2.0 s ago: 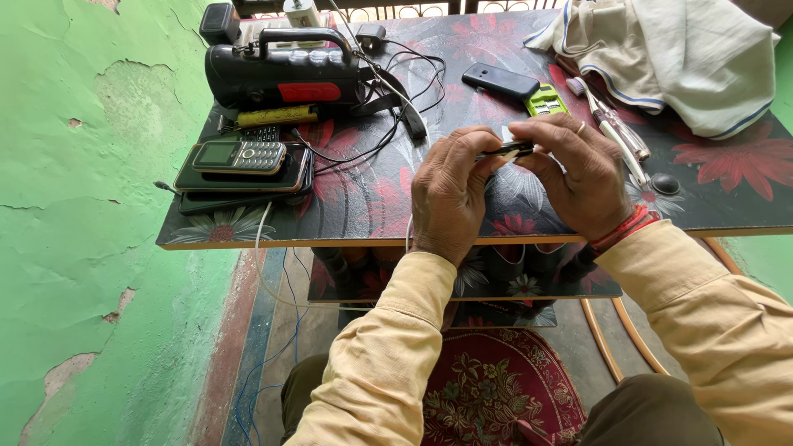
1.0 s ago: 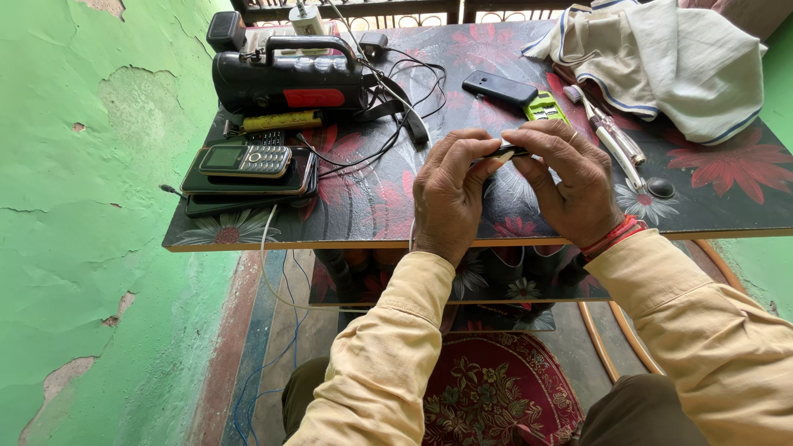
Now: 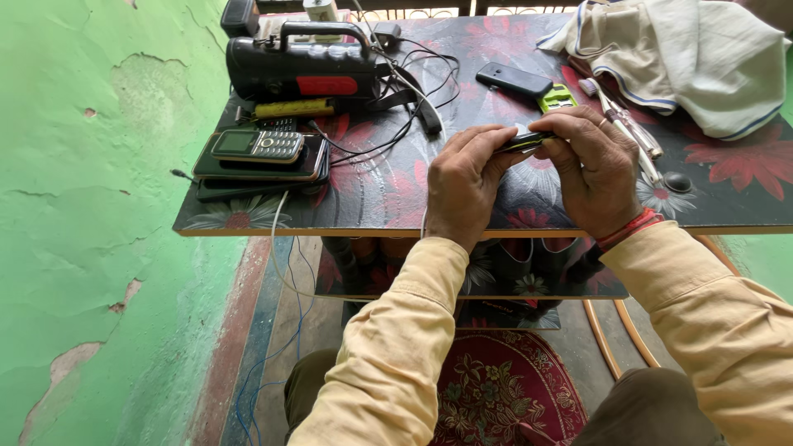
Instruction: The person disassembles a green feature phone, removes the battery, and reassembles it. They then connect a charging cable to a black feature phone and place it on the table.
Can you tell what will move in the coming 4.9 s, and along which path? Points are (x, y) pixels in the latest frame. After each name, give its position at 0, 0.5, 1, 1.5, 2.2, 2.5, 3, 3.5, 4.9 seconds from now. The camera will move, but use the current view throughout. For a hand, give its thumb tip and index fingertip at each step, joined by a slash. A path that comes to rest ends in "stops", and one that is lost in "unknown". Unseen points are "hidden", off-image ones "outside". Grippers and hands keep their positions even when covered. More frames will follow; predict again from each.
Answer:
left hand: (518, 150)/(514, 127) (519, 154)/(516, 131) (518, 155)/(516, 132) (520, 160)/(522, 136) (516, 157)/(518, 136) (519, 158)/(519, 135) (511, 154)/(515, 134) (511, 159)/(510, 139) (512, 162)/(503, 147)
right hand: (543, 135)/(539, 125) (517, 153)/(520, 128) (519, 151)/(524, 134) (517, 157)/(531, 141) (528, 149)/(536, 138) (519, 152)/(534, 136) (528, 147)/(536, 132) (526, 154)/(538, 135) (513, 160)/(516, 143)

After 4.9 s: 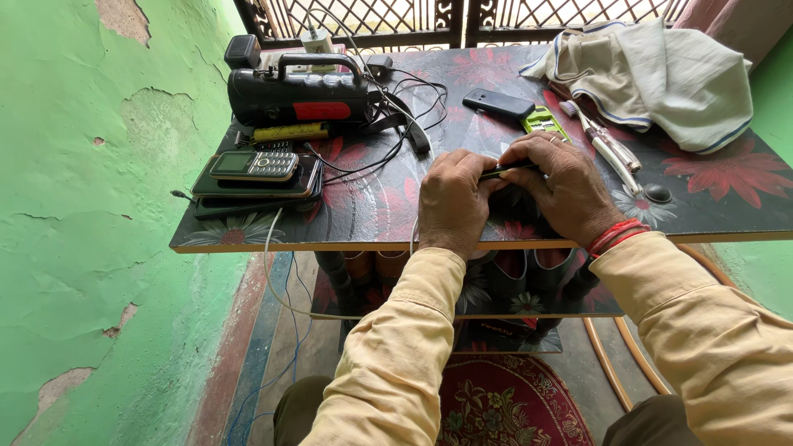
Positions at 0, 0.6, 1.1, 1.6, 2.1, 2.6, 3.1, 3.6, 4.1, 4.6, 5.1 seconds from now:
green feature phone with black keypad front: (508, 170) (508, 169) (512, 161) (512, 162) (514, 163) (510, 165) (526, 161) (503, 152) (505, 158) (502, 149) (504, 148)
left hand: (504, 178)/(495, 163) (504, 176)/(494, 163) (507, 172)/(492, 157) (506, 168)/(498, 158) (507, 168)/(500, 149) (506, 171)/(498, 154) (523, 181)/(516, 164) (500, 160)/(491, 151) (502, 167)/(496, 158) (500, 165)/(493, 140) (495, 161)/(489, 148)
right hand: (505, 176)/(507, 159) (505, 179)/(508, 158) (524, 157)/(525, 144) (524, 161)/(522, 149) (512, 167)/(512, 147) (516, 170)/(515, 151) (554, 134)/(538, 129) (531, 148)/(509, 155) (525, 151)/(514, 153) stops

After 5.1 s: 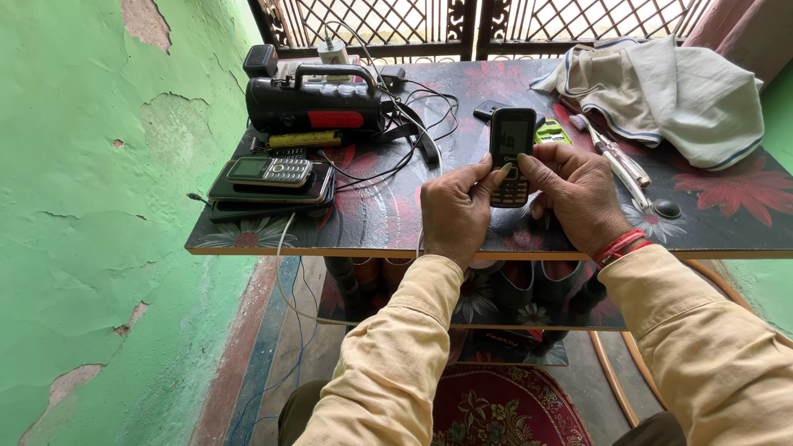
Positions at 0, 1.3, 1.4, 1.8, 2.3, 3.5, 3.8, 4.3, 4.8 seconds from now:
green feature phone with black keypad front: (511, 157) (497, 182) (499, 175) (495, 177) (507, 165) (507, 164) (500, 168) (494, 179) (492, 181)
left hand: (502, 170)/(496, 157) (475, 148)/(478, 137) (484, 152)/(482, 140) (491, 156)/(490, 150) (503, 165)/(496, 168) (509, 176)/(503, 176) (502, 171)/(496, 176) (491, 162)/(489, 161) (486, 161)/(487, 163)
right hand: (528, 159)/(518, 161) (509, 182)/(504, 174) (515, 176)/(510, 171) (510, 180)/(503, 171) (524, 167)/(516, 162) (523, 168)/(513, 160) (517, 170)/(507, 165) (509, 182)/(502, 174) (507, 182)/(497, 173)

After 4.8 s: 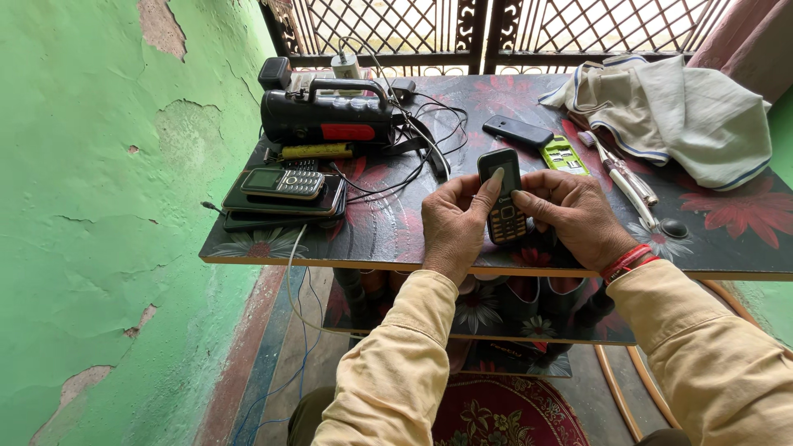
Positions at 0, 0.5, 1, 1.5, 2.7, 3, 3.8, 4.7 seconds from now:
green feature phone with black keypad front: (503, 197) (503, 194) (506, 192) (512, 191) (500, 191) (502, 191) (500, 188) (527, 171)
left hand: (498, 178)/(498, 180) (498, 184)/(499, 184) (506, 189)/(500, 186) (508, 175)/(506, 148) (500, 177)/(478, 141) (501, 178)/(480, 144) (499, 176)/(480, 140) (491, 164)/(478, 146)
right hand: (518, 199)/(507, 189) (518, 197)/(507, 188) (522, 191)/(507, 184) (526, 189)/(511, 172) (515, 211)/(500, 190) (515, 215)/(501, 191) (514, 209)/(499, 183) (539, 169)/(521, 166)

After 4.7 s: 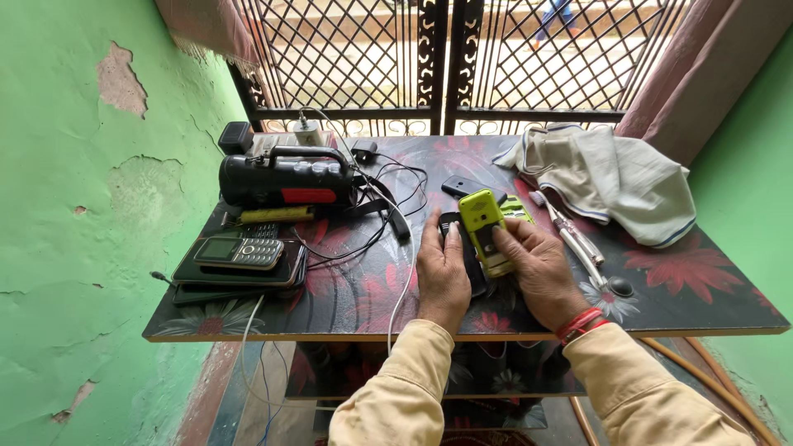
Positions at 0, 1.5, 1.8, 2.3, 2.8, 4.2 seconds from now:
green feature phone with black keypad front: (488, 233) (486, 235) (497, 232) (472, 226) (476, 226) (465, 232)
black phone back cover: (461, 251) (486, 286) stops
left hand: (454, 227)/(442, 208) (486, 229)/(479, 218) (496, 247)/(485, 222) (477, 235)/(461, 218) (483, 235)/(466, 218) (474, 239)/(457, 226)
right hand: (499, 232)/(483, 228) (496, 230)/(486, 229) (509, 222)/(499, 220) (496, 233)/(482, 226) (495, 234)/(487, 231) (487, 240)/(477, 236)

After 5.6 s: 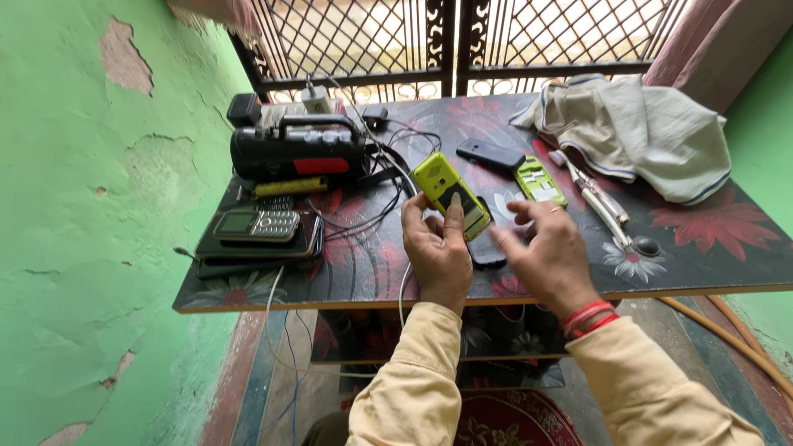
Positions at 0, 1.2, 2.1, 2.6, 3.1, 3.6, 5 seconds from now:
green feature phone with black keypad front: (452, 197) (460, 198) (471, 194) (471, 195) (476, 198) (476, 195) (469, 206)
black phone back cover: (484, 249) (474, 208) (481, 196) (480, 195) (485, 198) (484, 195) (470, 203)
left hand: (459, 201)/(441, 192) (470, 209)/(458, 195) (477, 202)/(467, 185) (474, 201)/(468, 185) (473, 202)/(471, 185) (469, 199)/(471, 185) (480, 186)/(482, 174)
right hand: (494, 230)/(511, 207) (514, 246)/(484, 198) (480, 243)/(493, 194) (480, 239)/(492, 191) (481, 238)/(492, 193) (481, 234)/(493, 191) (481, 244)/(484, 205)

